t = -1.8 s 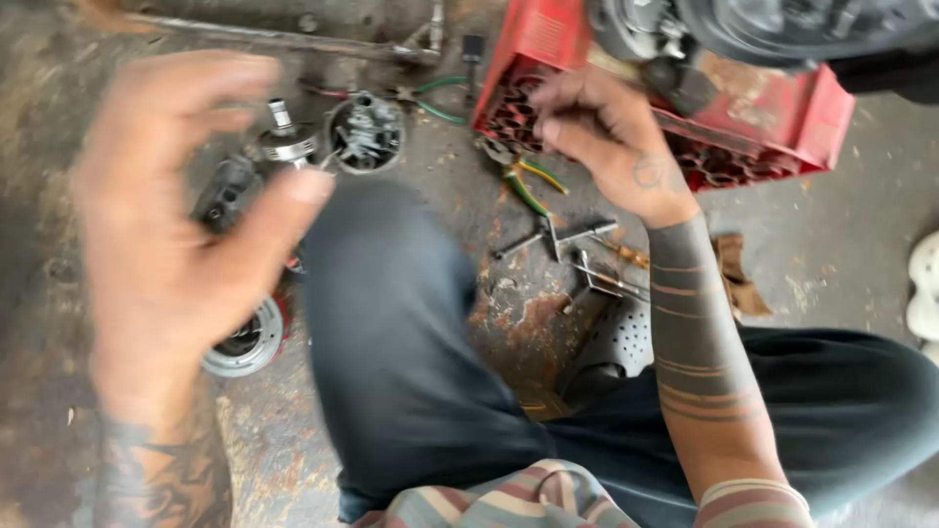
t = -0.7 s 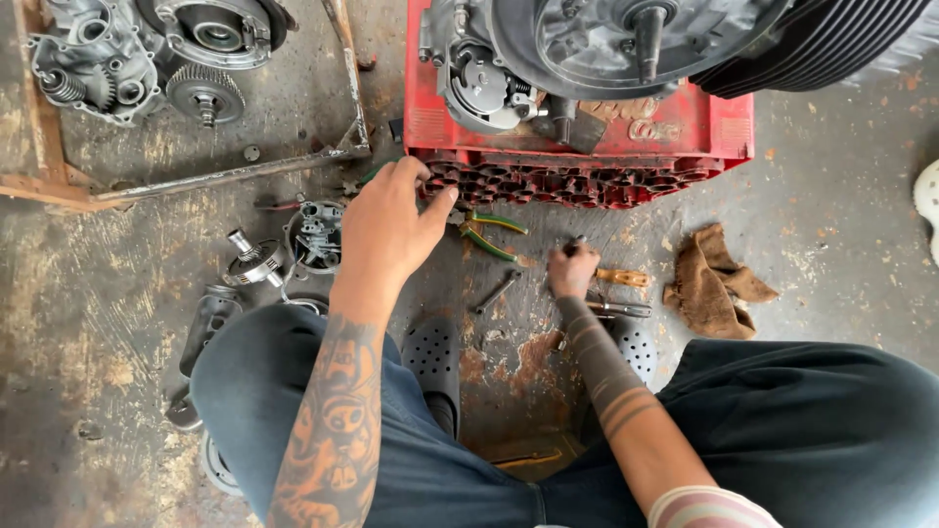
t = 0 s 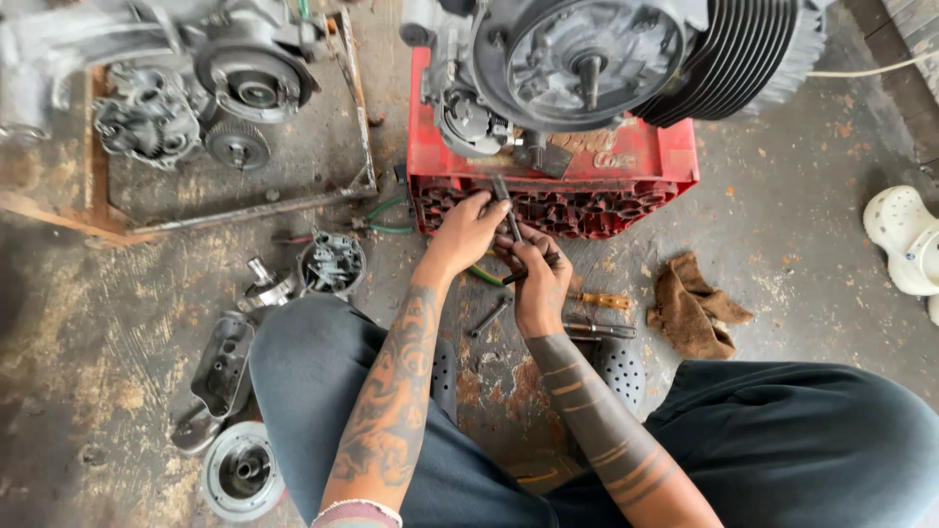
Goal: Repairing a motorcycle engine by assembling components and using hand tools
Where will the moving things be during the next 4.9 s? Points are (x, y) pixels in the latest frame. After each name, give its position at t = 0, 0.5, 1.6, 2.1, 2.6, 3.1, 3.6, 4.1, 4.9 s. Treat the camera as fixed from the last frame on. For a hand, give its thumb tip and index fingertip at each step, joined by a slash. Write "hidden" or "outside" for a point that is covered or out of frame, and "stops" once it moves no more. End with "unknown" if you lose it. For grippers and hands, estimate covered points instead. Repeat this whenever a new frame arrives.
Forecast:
metal T-handle socket wrench: (511, 220) (503, 212) (505, 207) (499, 203) (498, 204) (500, 205) stops
left hand: (518, 203)/(500, 202) (514, 196)/(502, 194) (501, 208)/(484, 205) (494, 209)/(480, 199) (496, 216)/(476, 195) (496, 217)/(476, 194) (493, 214)/(474, 212) (510, 209)/(491, 236) (505, 207)/(505, 229)
right hand: (521, 244)/(531, 263) (512, 240)/(507, 215) (509, 218)/(501, 202) (507, 211)/(501, 200) (503, 214)/(497, 199) (503, 215)/(499, 198) (497, 209)/(495, 204) (539, 200)/(514, 214) (561, 209)/(538, 220)

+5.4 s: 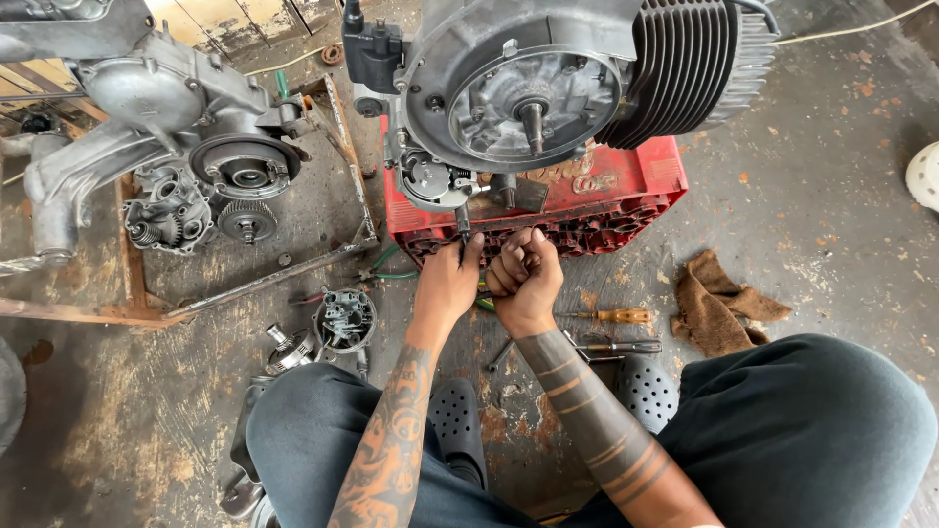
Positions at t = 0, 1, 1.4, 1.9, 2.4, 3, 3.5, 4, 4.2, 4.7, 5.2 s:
metal T-handle socket wrench: (464, 241) (468, 239) (453, 235) (456, 266) (461, 269) (458, 277) (461, 260) stops
left hand: (471, 234)/(471, 274) (478, 244)/(476, 280) (458, 245)/(481, 269) (460, 248)/(480, 248) (463, 256)/(466, 265) (461, 265)/(456, 260) (464, 259)/(453, 255) (456, 256)/(453, 254) (469, 269)/(454, 260) (462, 269)/(449, 252) (457, 268)/(447, 264)
right hand: (541, 233)/(517, 249) (511, 233)/(494, 267) (469, 240)/(455, 255) (462, 291)/(458, 289) (460, 295)/(470, 301) (456, 299)/(461, 297) (459, 300)/(468, 291) (456, 291)/(460, 295) (451, 294)/(463, 299) (465, 289)/(466, 295) (468, 297)/(471, 294)

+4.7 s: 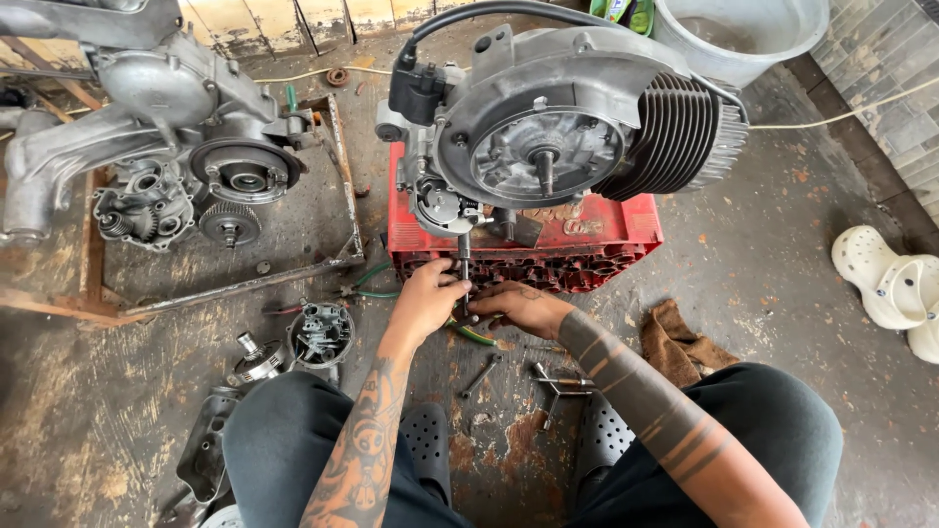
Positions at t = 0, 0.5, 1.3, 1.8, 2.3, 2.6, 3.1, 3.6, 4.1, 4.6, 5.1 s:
left hand: (470, 286)/(455, 269) (469, 284)/(454, 280) (470, 282)/(453, 276) (467, 282)/(459, 273) (470, 280)/(460, 269) (467, 277)/(462, 266) (474, 277)/(459, 260) (481, 278)/(460, 254) stops

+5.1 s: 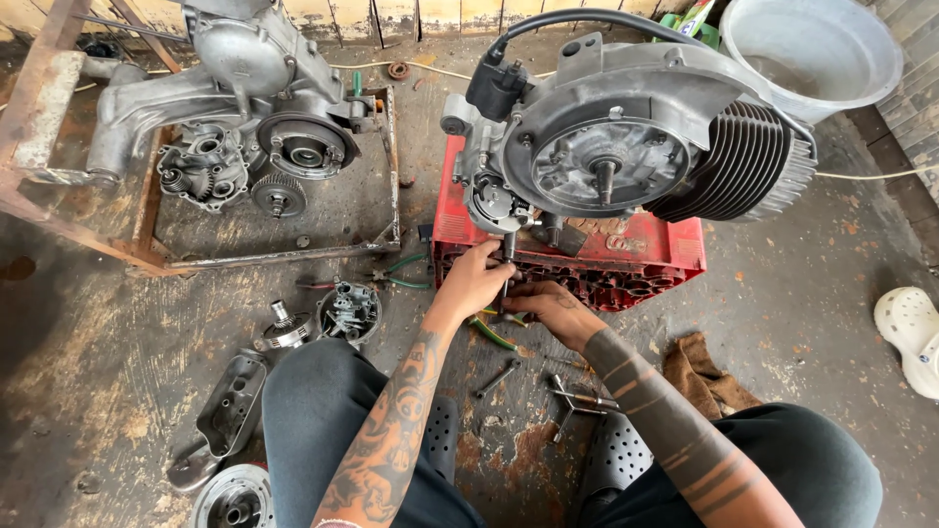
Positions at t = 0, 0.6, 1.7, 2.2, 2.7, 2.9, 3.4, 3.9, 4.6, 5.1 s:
metal T-handle socket wrench: (506, 274) (508, 275) (509, 278) (507, 275) (506, 274) (506, 274) (526, 278) (523, 277) (549, 278) (555, 279)
left hand: (524, 269)/(501, 246) (520, 272)/(501, 250) (516, 279)/(501, 253) (515, 277)/(501, 252) (516, 278)/(502, 252) (513, 279)/(500, 251) (526, 287)/(527, 265) (510, 261)/(507, 239) (496, 264)/(531, 282) (496, 266)/(523, 281)
right hand: (504, 303)/(503, 303) (504, 303)/(503, 304) (503, 303)/(501, 309) (500, 305)/(498, 309) (498, 308)/(500, 315) (498, 313)/(500, 315) (516, 312)/(524, 298) (534, 294)/(535, 288) (561, 259)/(575, 262) (561, 270)/(571, 267)

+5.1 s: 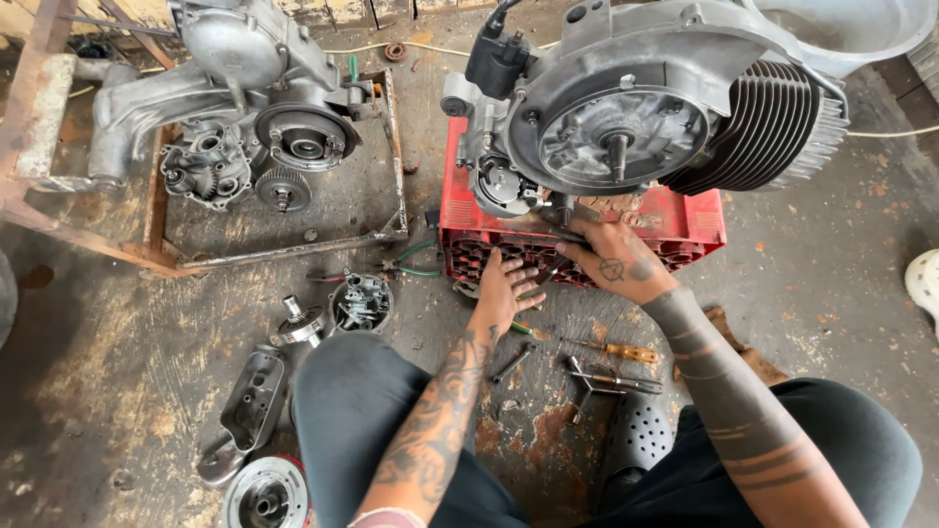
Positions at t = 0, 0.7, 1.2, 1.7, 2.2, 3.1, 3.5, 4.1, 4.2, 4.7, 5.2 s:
metal T-handle socket wrench: (558, 260) (550, 264) (557, 256) (600, 263) (655, 250) (522, 272) (513, 268) stops
left hand: (498, 249)/(526, 263) (514, 255)/(531, 256) (514, 257)/(533, 264) (555, 278)/(561, 273) (613, 324)/(615, 277) (518, 246)/(516, 244) (516, 244)/(510, 239) (512, 242)/(507, 234) (513, 242)/(507, 234) (510, 242)/(513, 240) (517, 248)/(513, 245)
right hand: (563, 250)/(573, 247) (554, 238)/(548, 223) (572, 225)/(582, 233) (639, 201)/(627, 216) (703, 190)/(684, 209) (519, 303)/(520, 296) (514, 297)/(514, 290) (505, 287)/(501, 283) (501, 287)/(498, 284) (506, 280)/(497, 275) (504, 279)/(501, 276)

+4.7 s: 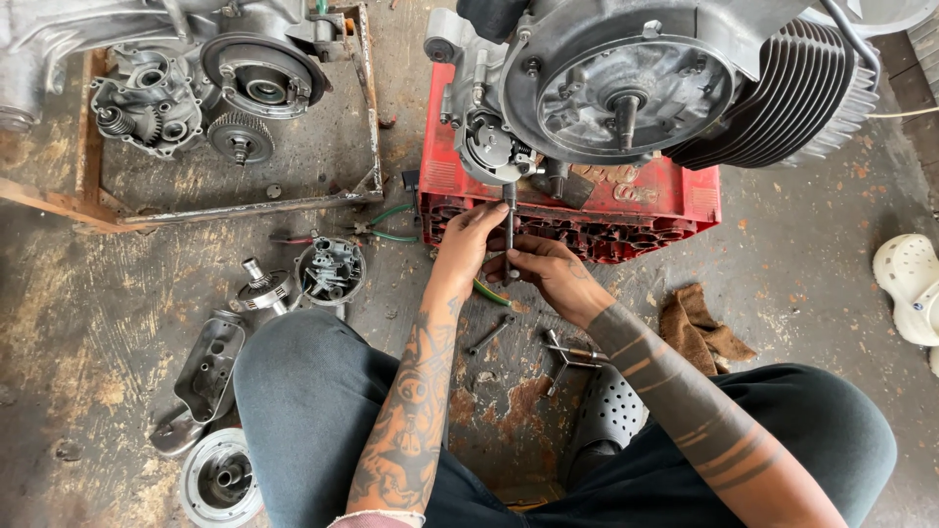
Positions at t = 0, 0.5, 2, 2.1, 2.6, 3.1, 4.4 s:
metal T-handle socket wrench: (509, 232) (506, 235) (567, 250) (580, 240) (595, 224) (590, 228) (654, 290)
left hand: (511, 209)/(511, 207) (516, 216)/(510, 213) (537, 250)/(544, 248) (539, 252)/(546, 246) (553, 246)/(557, 237) (550, 248)/(554, 242) (595, 280)/(605, 274)
right hand: (504, 252)/(493, 246) (502, 251)/(498, 247) (600, 227)/(608, 240) (615, 216)/(618, 228) (634, 210)/(636, 202) (637, 215)/(633, 211) (717, 300)/(722, 282)

